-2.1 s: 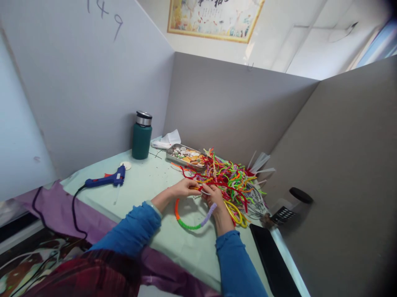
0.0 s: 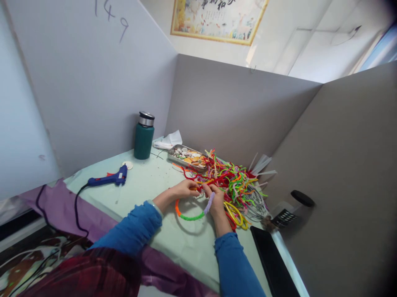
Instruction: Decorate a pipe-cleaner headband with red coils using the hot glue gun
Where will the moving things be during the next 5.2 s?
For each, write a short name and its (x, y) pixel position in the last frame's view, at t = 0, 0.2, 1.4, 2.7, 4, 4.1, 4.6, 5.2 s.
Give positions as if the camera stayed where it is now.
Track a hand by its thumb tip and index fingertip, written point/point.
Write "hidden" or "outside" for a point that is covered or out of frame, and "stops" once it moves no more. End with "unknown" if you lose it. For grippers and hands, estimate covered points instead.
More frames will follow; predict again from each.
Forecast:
left hand: (202, 194)/(199, 194) (201, 191)/(198, 194) (202, 185)/(200, 187) (200, 191)/(196, 194) (199, 180)/(196, 184) (200, 181)/(197, 185) (202, 194)/(200, 194) (202, 191)/(201, 193)
right hand: (204, 184)/(207, 194) (204, 184)/(205, 192) (201, 186)/(203, 190) (200, 186)/(199, 190) (200, 188)/(200, 189) (202, 186)/(201, 187) (204, 185)/(203, 186) (204, 185)/(206, 189)

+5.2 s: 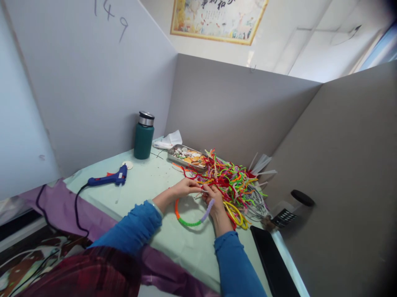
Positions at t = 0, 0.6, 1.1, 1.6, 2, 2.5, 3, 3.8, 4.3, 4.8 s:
multicolored pipe-cleaner headband: (189, 224) (190, 217) (189, 215) (186, 217) (184, 223) (190, 221) (191, 216) (185, 218) (184, 224) (190, 221)
left hand: (202, 191)/(201, 192) (200, 183)/(199, 185) (198, 186)/(197, 189) (199, 194)/(198, 193) (200, 194)/(199, 194) (203, 190)/(202, 186) (200, 183)/(199, 183) (198, 191)/(198, 192) (201, 193)/(200, 195) (201, 186)/(202, 185)

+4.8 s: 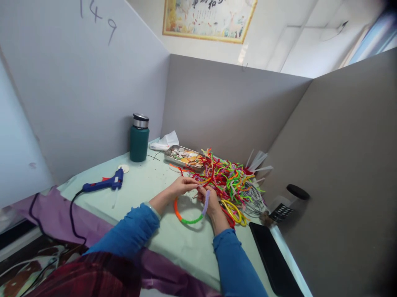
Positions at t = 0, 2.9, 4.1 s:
multicolored pipe-cleaner headband: (189, 222) (182, 217) (193, 213)
left hand: (199, 186)/(200, 185) (183, 176)/(189, 169) (198, 182)/(197, 184)
right hand: (198, 186)/(201, 191) (226, 166)/(220, 164) (200, 183)/(201, 183)

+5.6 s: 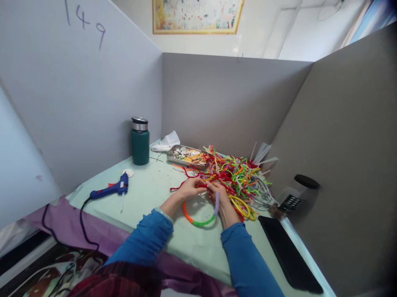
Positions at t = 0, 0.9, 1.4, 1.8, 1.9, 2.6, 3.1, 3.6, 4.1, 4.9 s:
multicolored pipe-cleaner headband: (198, 224) (199, 214) (196, 220) (194, 224) (195, 224) (199, 216) (194, 223) (195, 223) (198, 219) (195, 216)
left hand: (207, 190)/(206, 187) (202, 184)/(201, 186) (204, 190)/(203, 192) (207, 189)/(203, 192) (207, 188)/(203, 191) (203, 180)/(202, 184) (204, 189)/(203, 194) (207, 187)/(204, 191) (204, 183)/(204, 183) (203, 184)/(199, 189)

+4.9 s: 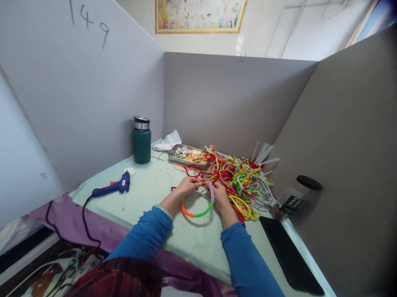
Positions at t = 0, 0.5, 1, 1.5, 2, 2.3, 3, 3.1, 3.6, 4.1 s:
multicolored pipe-cleaner headband: (196, 215) (193, 225) (196, 221) (196, 218) (193, 219) (192, 223) (193, 223) (193, 223) (194, 221) (200, 220)
left hand: (204, 184)/(200, 189) (206, 193)/(204, 194) (207, 186)/(206, 183) (204, 184)/(204, 184) (204, 189)/(202, 192) (206, 191)/(205, 193) (207, 188)/(204, 192) (207, 188)/(203, 192) (206, 185)/(202, 182) (204, 178)/(202, 182)

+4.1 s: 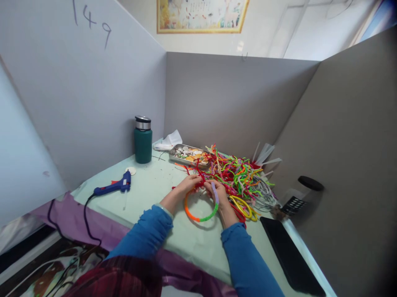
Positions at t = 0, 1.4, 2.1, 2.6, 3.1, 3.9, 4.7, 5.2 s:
multicolored pipe-cleaner headband: (201, 219) (194, 224) (200, 223) (203, 218) (197, 224) (195, 223) (199, 221) (193, 228)
left hand: (204, 178)/(203, 182) (208, 190)/(204, 190) (209, 183)/(209, 182) (205, 180)/(205, 180) (206, 187)/(204, 188) (207, 185)/(204, 188) (206, 184)/(204, 185) (208, 192)/(203, 196)

